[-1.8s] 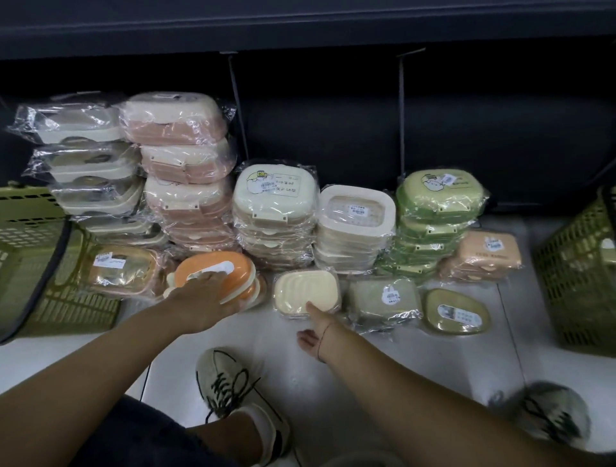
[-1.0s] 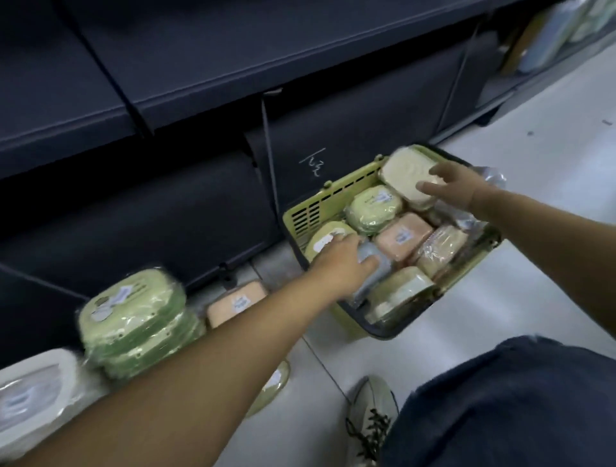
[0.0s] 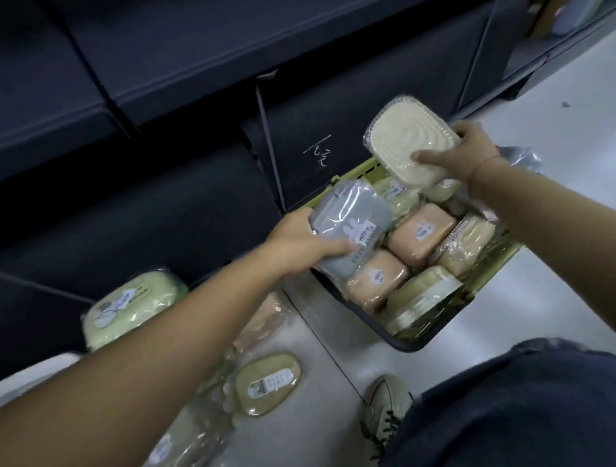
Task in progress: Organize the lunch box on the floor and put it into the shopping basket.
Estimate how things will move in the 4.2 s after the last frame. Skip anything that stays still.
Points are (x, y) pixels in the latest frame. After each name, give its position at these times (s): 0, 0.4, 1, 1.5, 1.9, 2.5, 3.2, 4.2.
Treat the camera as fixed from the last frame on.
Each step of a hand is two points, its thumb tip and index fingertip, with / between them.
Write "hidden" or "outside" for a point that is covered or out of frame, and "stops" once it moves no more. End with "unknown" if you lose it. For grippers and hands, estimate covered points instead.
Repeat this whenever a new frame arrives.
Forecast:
cream ribbed lunch box: (410, 142) (177, 315) outside outside outside stops
blue-gray rabbit lunch box: (350, 225) outside outside outside outside (320, 357) (312, 304) (302, 274)
left hand: (356, 247)/(334, 228) outside unknown
right hand: (411, 155)/(442, 130) (153, 361)/(196, 283) outside outside/(91, 462) outside (332, 350)/(331, 354) (322, 304)/(314, 315) (309, 264)/(322, 264)

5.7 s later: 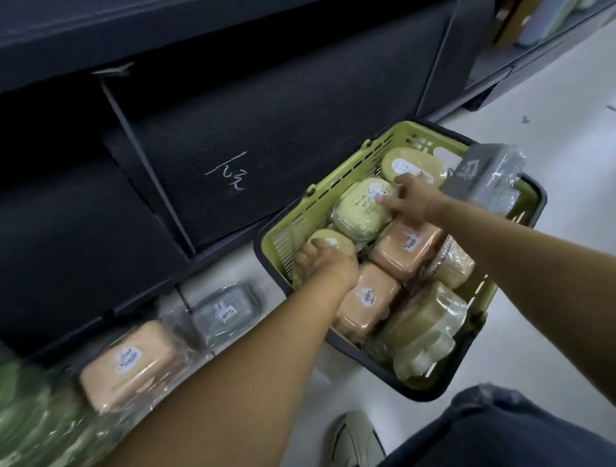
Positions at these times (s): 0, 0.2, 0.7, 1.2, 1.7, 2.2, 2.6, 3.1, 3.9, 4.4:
olive carrot-shaped lunch box: (329, 247) (328, 251) (336, 255) (171, 277) hidden hidden hidden outside (154, 460) outside
light green cartoon lunch box: (365, 207) (360, 207) (371, 199) (348, 120) outside outside stops
left hand: (350, 255)/(312, 239) (347, 267)/(298, 249) (356, 258)/(310, 246) (178, 295)/(156, 243) unknown
right hand: (371, 201)/(393, 184) (353, 204)/(388, 188) (366, 187)/(398, 181) (372, 71)/(364, 107) outside outside unknown

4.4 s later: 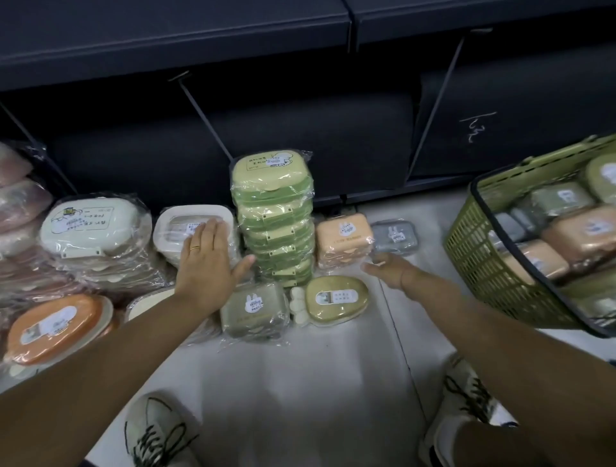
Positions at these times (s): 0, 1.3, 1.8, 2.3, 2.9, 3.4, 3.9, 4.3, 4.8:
peach rabbit lunch box: (535, 262) (536, 267) (589, 186) (363, 205) (362, 242) (374, 221) (342, 228) stops
blue-gray rabbit lunch box: hidden outside outside (420, 195) (397, 230) stops
left hand: (251, 253)/(218, 220) (565, 263)/(499, 261) (586, 182)/(545, 179) (362, 190)/(354, 194) (361, 231)/(356, 233) (382, 206)/(360, 190) (308, 183)/(281, 152) (330, 158)/(300, 145) outside/(579, 257)
right hand: (360, 264)/(369, 262) outside outside (413, 195)/(441, 175) (396, 231)/(407, 248) (391, 197)/(377, 203) (355, 216)/(372, 231) (376, 187)/(384, 194) outside

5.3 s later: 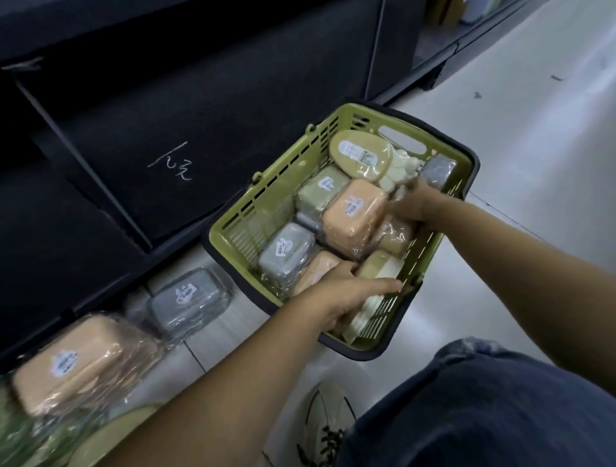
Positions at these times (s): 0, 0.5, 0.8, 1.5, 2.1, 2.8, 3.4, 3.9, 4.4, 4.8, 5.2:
olive carrot-shaped lunch box: (371, 292) (329, 284) outside hidden hidden outside (121, 447) hidden hidden hidden (122, 451)
cream ribbed lunch box: (395, 231) (367, 159) outside outside outside stops
peach rabbit lunch box with slotted base: (354, 212) (354, 212) (354, 212) (354, 212) (354, 212) (354, 212) (354, 212) (354, 212) (300, 217) (322, 229) (279, 201)
peach rabbit lunch box: hidden hidden (357, 231) (357, 231) (357, 231) (357, 231) (357, 231) (357, 231) (355, 231) (360, 230) (347, 198)
left hand: (401, 281)/(370, 274) (296, 274)/(301, 270) outside unknown
right hand: (370, 214)/(406, 181) (383, 155)/(376, 131) outside/(75, 235) outside outside (115, 455)/(128, 436) (127, 433)/(183, 389) (224, 192)/(246, 202) (346, 223)/(371, 198) (339, 224)/(372, 204) (350, 188)/(352, 193)

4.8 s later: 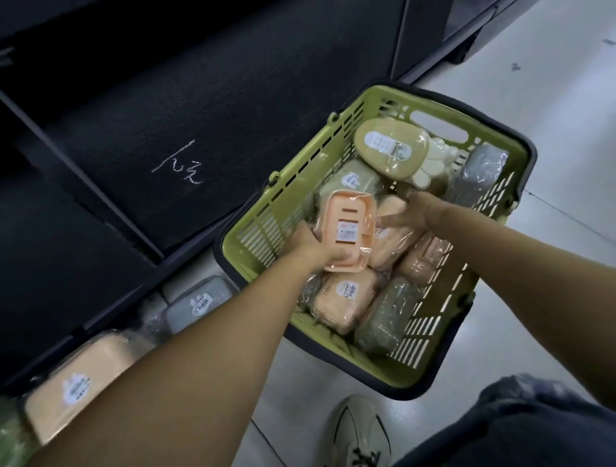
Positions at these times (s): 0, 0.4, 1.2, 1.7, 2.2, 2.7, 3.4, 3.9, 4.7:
peach rabbit lunch box with slotted base: (346, 230) (299, 210) outside outside outside (23, 374) (18, 380) stops
peach rabbit lunch box: (390, 231) (382, 202) (13, 403) outside outside hidden hidden hidden hidden
blue-gray rabbit lunch box: (304, 269) (304, 269) (304, 269) (304, 269) (304, 269) (304, 269) (304, 269) (320, 251) (327, 217)
olive carrot-shaped lunch box: (394, 148) (394, 148) (394, 148) (394, 148) (394, 148) (394, 148) (394, 148) (389, 149) (392, 122)
left hand: (351, 254)/(320, 236) (284, 238)/(279, 226) unknown
right hand: (366, 225)/(401, 199) (384, 189)/(384, 193) (37, 350)/(109, 333) outside outside/(45, 316) (4, 366)/(86, 287) (403, 144)/(436, 138) (387, 152)/(427, 121) (393, 106)/(396, 122)

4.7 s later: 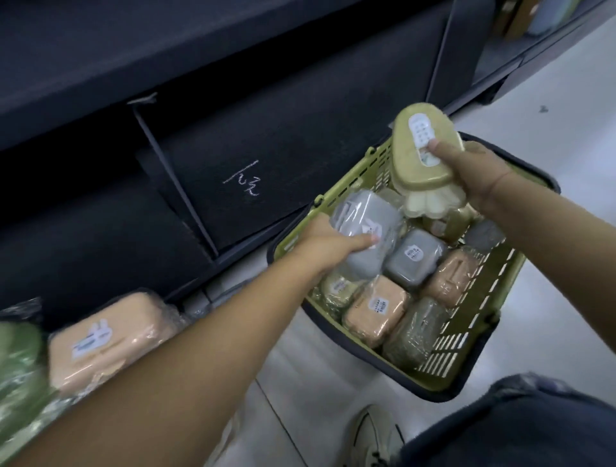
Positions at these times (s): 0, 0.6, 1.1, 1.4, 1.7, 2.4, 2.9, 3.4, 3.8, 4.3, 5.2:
blue-gray rabbit lunch box: (366, 229) outside outside outside outside (249, 315) (238, 303) (242, 302) (242, 302) (242, 302) hidden
olive carrot-shaped lunch box: (425, 156) outside (165, 434) (157, 419) (167, 418) (167, 418) (167, 418) (167, 418) hidden hidden hidden
light green cartoon lunch box: (340, 287) (340, 287) (340, 287) (340, 287) (340, 287) (340, 287) (340, 287) (340, 287) (348, 279) (357, 271) (319, 213)
sage green rabbit lunch box: (381, 217) (381, 217) (381, 217) (381, 217) (381, 217) (381, 217) (381, 217) (381, 217) (381, 217) (381, 215) (399, 150)
right hand: (427, 143)/(428, 156) outside/(96, 466) outside (110, 458)/outside outside (261, 308)/(263, 321) (249, 290)/(275, 294) (261, 247)/(274, 249) (396, 208)/(413, 204) (380, 214)/(406, 199) (407, 144)/(410, 146)

